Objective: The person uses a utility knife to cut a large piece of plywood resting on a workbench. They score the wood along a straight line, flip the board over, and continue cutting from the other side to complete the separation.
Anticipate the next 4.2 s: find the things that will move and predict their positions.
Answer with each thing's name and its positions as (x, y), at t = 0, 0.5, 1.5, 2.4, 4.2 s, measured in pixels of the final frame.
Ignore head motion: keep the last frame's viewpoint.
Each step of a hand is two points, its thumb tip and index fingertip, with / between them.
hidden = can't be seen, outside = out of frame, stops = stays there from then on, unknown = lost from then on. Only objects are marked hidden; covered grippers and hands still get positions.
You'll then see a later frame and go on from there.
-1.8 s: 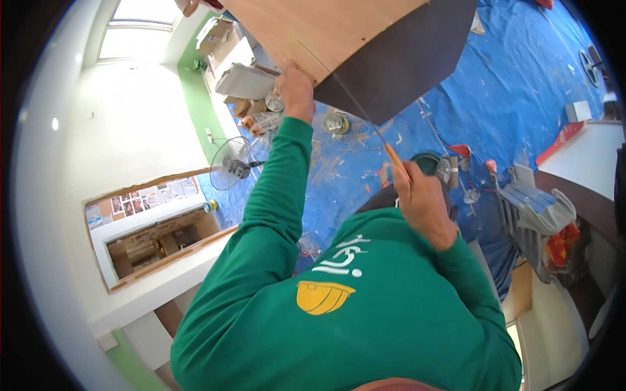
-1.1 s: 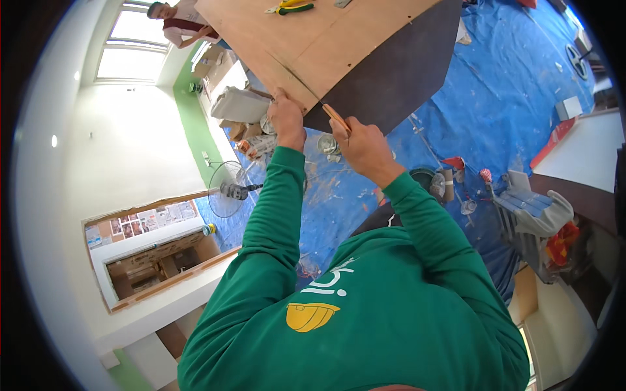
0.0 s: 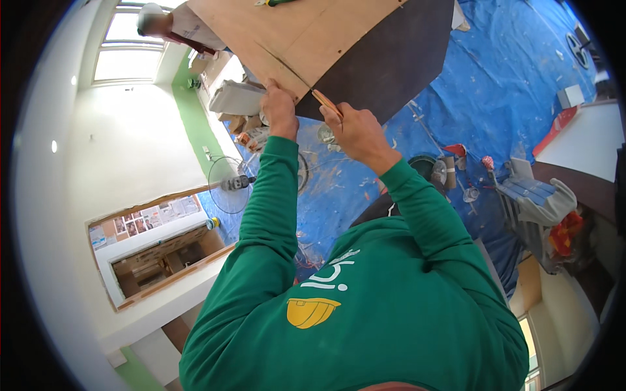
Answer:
hand saw with orange handle: (307, 86) (311, 86) (517, 218) (570, 114) hidden
left hand: (269, 78)/(285, 83) (271, 77)/(287, 83) (268, 89)/(275, 86) (254, 102)/(252, 111) (293, 148)/(294, 128)
right hand: (330, 117)/(343, 123) (339, 126)/(341, 121) (514, 226)/(509, 232) (565, 131)/(564, 141) outside

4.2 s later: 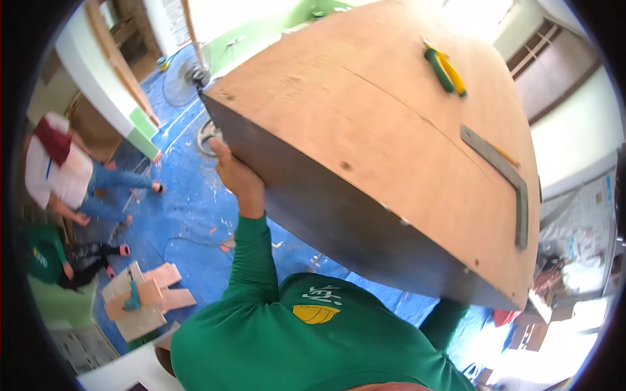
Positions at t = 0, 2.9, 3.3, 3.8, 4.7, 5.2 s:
hand saw with orange handle: hidden hidden (446, 43) (448, 42) (455, 76) (460, 46)
left hand: (208, 141)/(243, 133) (283, 162)/(270, 138) (340, 174)/(311, 175) (402, 194)/(342, 189) (436, 261)/(389, 256) (312, 169)/(231, 193)
right hand: (486, 245)/(491, 240) (444, 40)/(440, 31) (456, 52)/(450, 43) (463, 52)/(457, 39) (481, 94)/(479, 77) (485, 71)/(481, 75)

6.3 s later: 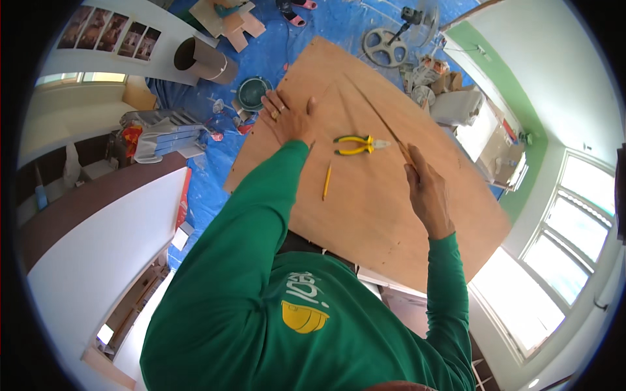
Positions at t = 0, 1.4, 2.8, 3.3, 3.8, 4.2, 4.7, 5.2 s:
hand saw with orange handle: (391, 134) (349, 59) (318, 52) (319, 55) (318, 56) (323, 43) (328, 58) (318, 57)
left hand: (311, 97)/(277, 87) (313, 108)/(278, 96) (322, 110)/(289, 86) (321, 109)/(290, 88) (323, 108)/(291, 87) (322, 107)/(289, 85) (323, 108)/(291, 86) (325, 108)/(295, 88)
right hand: (409, 165)/(413, 144) (383, 73)/(361, 56) (338, 54)/(327, 47) (334, 56)/(325, 50) (329, 58)/(319, 53) (346, 43)/(334, 33) (337, 61)/(324, 55) (335, 60)/(319, 51)

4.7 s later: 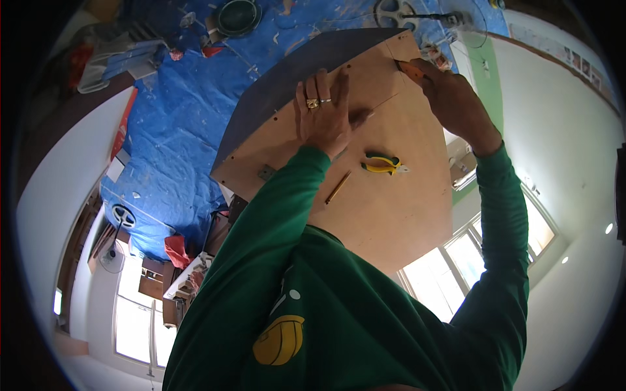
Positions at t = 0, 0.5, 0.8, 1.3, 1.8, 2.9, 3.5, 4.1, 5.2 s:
hand saw with orange handle: (412, 71) (409, 70) (459, 100) (431, 87) hidden (447, 104) (444, 86) (443, 96) (434, 94)
left hand: (368, 113)/(343, 70) (370, 113)/(345, 73) (364, 110)/(340, 70) (355, 99)/(336, 65) (342, 84)/(325, 56) (351, 63)/(322, 67) (352, 63)/(324, 67) (351, 64)/(323, 68) (339, 53)/(309, 57)
right hand: (420, 83)/(408, 64) (429, 93)/(417, 68) (487, 138)/(476, 105) (444, 98)/(437, 82) (379, 50)/(383, 41) (462, 124)/(462, 131) (463, 111)/(462, 105) (448, 113)/(447, 113) (440, 150)/(456, 157)

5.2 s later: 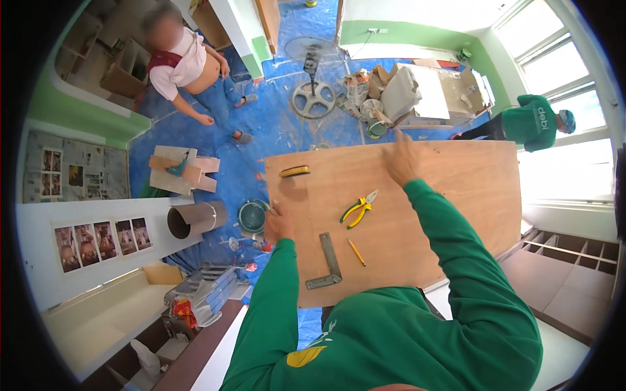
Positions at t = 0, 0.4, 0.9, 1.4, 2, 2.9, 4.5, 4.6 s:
left hand: (275, 202)/(274, 215) (270, 204)/(266, 216) (269, 204)/(265, 218) (273, 204)/(269, 218) (275, 205)/(271, 219) (262, 200)/(256, 216) (282, 199)/(284, 212) (283, 200)/(285, 213)
right hand: (385, 149)/(399, 132) (409, 185)/(420, 170) stops

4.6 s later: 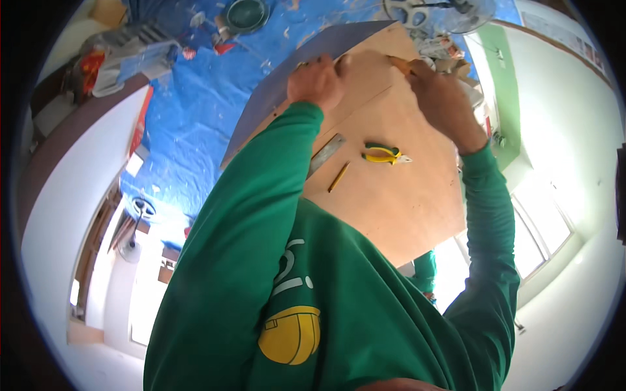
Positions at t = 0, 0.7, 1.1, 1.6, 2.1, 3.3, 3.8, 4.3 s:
hand saw with orange handle: (401, 65) (400, 74) (420, 82) (412, 82) (404, 76) (399, 71) (416, 83) (406, 77)
right hand: (408, 82)/(415, 79) (411, 80)/(416, 80) (437, 101)/(441, 95) (429, 98)/(433, 92) (419, 95)/(425, 90) (405, 82)/(413, 79) (430, 103)/(433, 97) (418, 93)/(426, 94)

